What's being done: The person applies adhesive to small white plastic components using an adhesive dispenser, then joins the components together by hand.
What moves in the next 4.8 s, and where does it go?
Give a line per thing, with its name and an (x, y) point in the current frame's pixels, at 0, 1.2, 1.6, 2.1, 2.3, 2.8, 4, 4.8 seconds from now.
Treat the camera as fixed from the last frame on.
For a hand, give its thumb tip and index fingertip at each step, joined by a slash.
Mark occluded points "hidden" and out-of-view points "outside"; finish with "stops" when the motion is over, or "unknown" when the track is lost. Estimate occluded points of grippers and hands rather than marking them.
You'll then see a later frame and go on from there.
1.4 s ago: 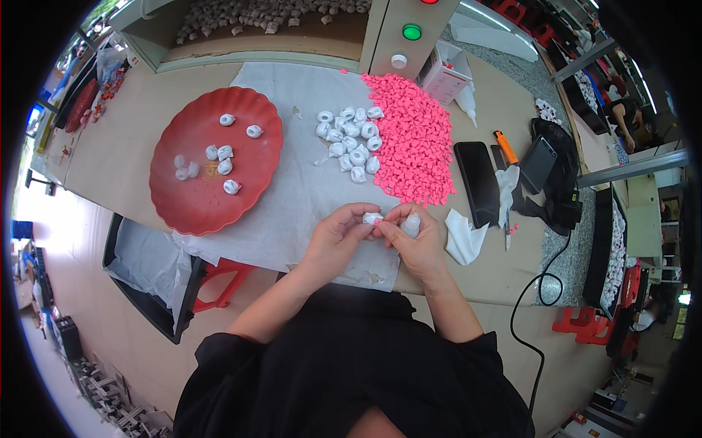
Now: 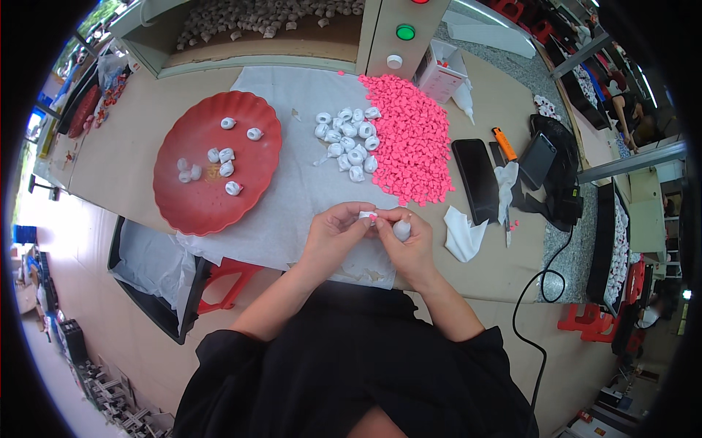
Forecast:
translucent glue bottle: (401, 229) (409, 215) (418, 206) (434, 214) (427, 222) (421, 227) stops
white plastic component: (367, 217) (260, 179) (195, 140) stops
white plastic component: (356, 173) (356, 173) (356, 171) (363, 208) (364, 210) hidden (366, 212) (365, 212)
left hand: (370, 222)/(377, 210) (294, 198)/(290, 180) (360, 181)/(356, 163) (368, 218)/(366, 201) (369, 220)/(368, 203) unknown
right hand: (380, 223)/(379, 218) (391, 221)/(393, 205) (426, 206)/(419, 191) (433, 216)/(439, 202) (417, 228)/(430, 213) (409, 232)/(424, 217) (399, 237)/(420, 221) (404, 234)/(423, 218)

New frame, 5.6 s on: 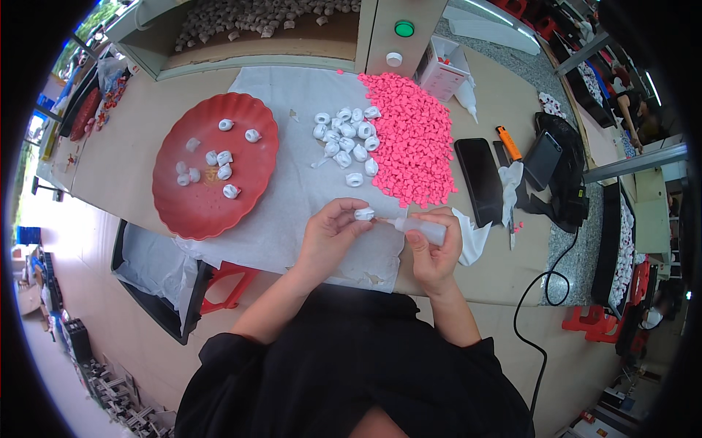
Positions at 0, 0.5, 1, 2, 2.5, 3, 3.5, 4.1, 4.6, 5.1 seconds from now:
translucent glue bottle: (422, 230) (455, 212) (459, 209) (426, 223) (412, 225) (408, 229) (401, 238) (411, 224) (406, 233) (403, 244)
white plastic component: (364, 214) (375, 241) (366, 217) (369, 219) (373, 226) stops
small pink plastic piece: hidden hidden hidden (392, 220) (379, 231) (376, 226) (371, 229) (375, 216) (372, 225) (371, 232)
left hand: (368, 225)/(368, 207) (378, 254)/(379, 239) (370, 227)/(368, 211) (370, 229)/(371, 212) (371, 236)/(380, 218) (372, 234)/(379, 217) (368, 233)/(374, 219) (366, 220)/(377, 219) (367, 230)/(374, 216) (369, 238)/(375, 218)
right hand: (410, 233)/(425, 220) (445, 218)/(460, 199) (438, 207)/(443, 205) (401, 224)/(400, 216) (385, 233)/(391, 223) (380, 232)/(382, 225) (380, 234)/(378, 228) (385, 225)/(382, 221) (382, 232)/(380, 223) (380, 241)/(380, 226)

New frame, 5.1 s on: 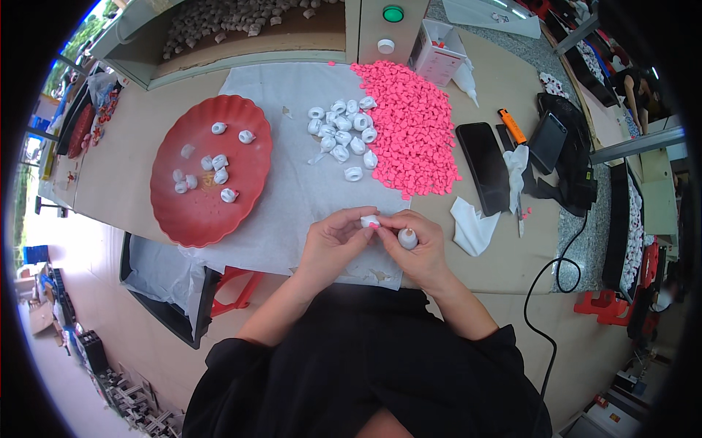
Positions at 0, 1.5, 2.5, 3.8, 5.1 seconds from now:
translucent glue bottle: (407, 238) (447, 200) (424, 224) stops
white plastic component: (370, 221) (249, 166) stops
white plastic component: (353, 174) (359, 196) (366, 208) stops
small pink plastic piece: (374, 226) (249, 169) hidden hidden hidden
left hand: (372, 233)/(377, 212) (367, 205)/(363, 184) (371, 220)/(366, 204) stops
right hand: (383, 235)/(382, 220) (446, 205)/(450, 185) (412, 230)/(427, 213) (402, 234)/(423, 217) (407, 233)/(426, 216)

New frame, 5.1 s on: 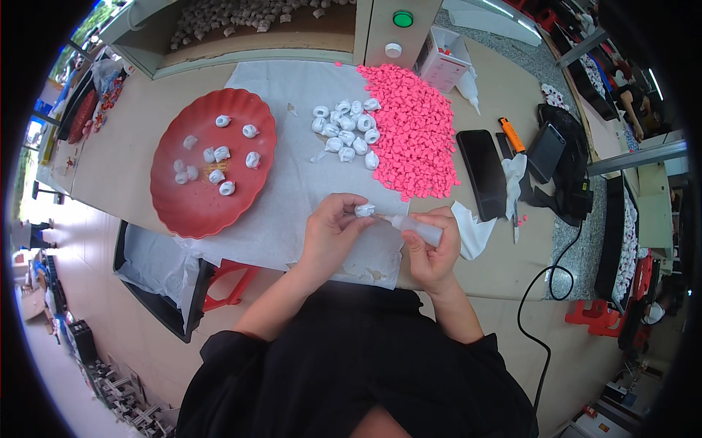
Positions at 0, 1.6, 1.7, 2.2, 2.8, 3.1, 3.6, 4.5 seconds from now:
translucent glue bottle: (418, 229) (453, 224) (459, 224) (432, 229) (425, 235) (424, 234) (418, 246) (414, 251)
white plastic component: (365, 209) (356, 209) (364, 213) (370, 220) (384, 234) (383, 237) (379, 230) (378, 232)
left hand: (369, 222)/(364, 204) (364, 219)/(359, 204) (369, 224)/(366, 210) (378, 233)/(374, 215) (378, 243)/(390, 226) (379, 247)/(391, 231) (380, 241)/(387, 225) (380, 240)/(386, 225)
right hand: (406, 234)/(425, 218) (456, 223)/(460, 202) (441, 229)/(444, 210) (427, 232)/(424, 222) (396, 244)/(405, 233) (394, 245)/(401, 234) (391, 242)/(392, 231) (391, 245)/(391, 233)

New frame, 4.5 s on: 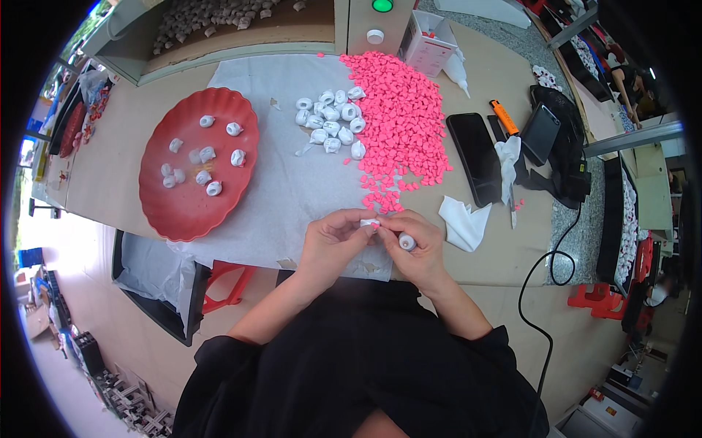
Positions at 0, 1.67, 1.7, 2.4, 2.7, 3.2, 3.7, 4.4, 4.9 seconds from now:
translucent glue bottle: (407, 241) (411, 233) (411, 234) (410, 238) (418, 231) (418, 220) (413, 214) (423, 219) (415, 225)
white plastic component: (370, 222) (374, 219) (374, 219) (375, 221) (378, 222) (285, 192) (199, 167) stops
white plastic component: (332, 145) (332, 145) (332, 145) (332, 145) (332, 145) (332, 145) (329, 155) (355, 209) (356, 211)
left hand: (371, 231)/(377, 216) (375, 224)/(385, 212) (375, 225)/(384, 211) (378, 226)/(386, 212) (373, 221)/(384, 215) (266, 174)/(259, 153) (337, 165)/(331, 154) (359, 219)/(359, 200) (361, 222)/(360, 203)
right hand: (384, 236)/(382, 223) (386, 228)/(386, 220) (387, 228)/(385, 220) (388, 231)/(389, 223) (394, 226)/(391, 220) (408, 222)/(414, 201) (413, 218)/(418, 199) (412, 223)/(426, 206) (404, 230)/(421, 214)

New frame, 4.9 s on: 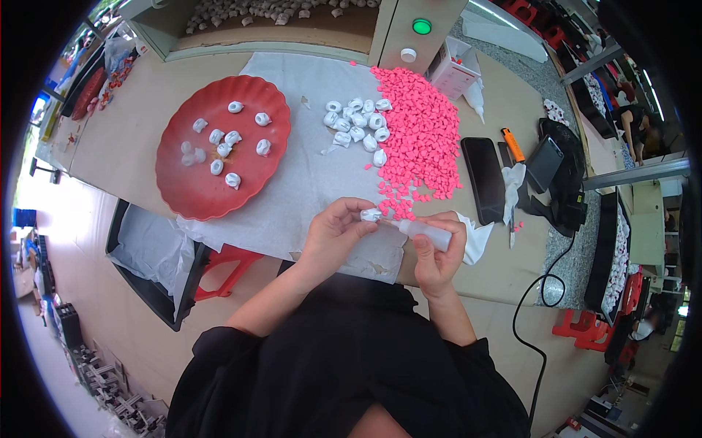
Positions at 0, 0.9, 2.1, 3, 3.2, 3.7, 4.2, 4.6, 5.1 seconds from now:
translucent glue bottle: (427, 233) (424, 233) (426, 236) (449, 227) (449, 227) (415, 233) stops
white plastic component: (371, 215) (370, 215) (369, 215) (375, 238) (351, 207) (343, 203) (349, 208) (377, 227) (377, 234)
small pink plastic piece: hidden hidden hidden hidden hidden (397, 217) (386, 215) (382, 234) (379, 232)
left hand: (374, 226)/(375, 208) (374, 226)/(374, 209) (374, 226)/(373, 209) (374, 247)/(376, 231) (355, 216)/(354, 201) (345, 212)/(344, 197) (351, 217)/(351, 201) (375, 237)/(383, 219) (374, 244)/(382, 229)
right hand: (415, 237)/(432, 224) (410, 237)/(429, 224) (411, 238)/(432, 226) (446, 230)/(455, 212) (441, 234)/(445, 212) (400, 229)/(405, 218) (390, 226)/(393, 217) (387, 238)/(394, 227) (385, 239)/(391, 228)

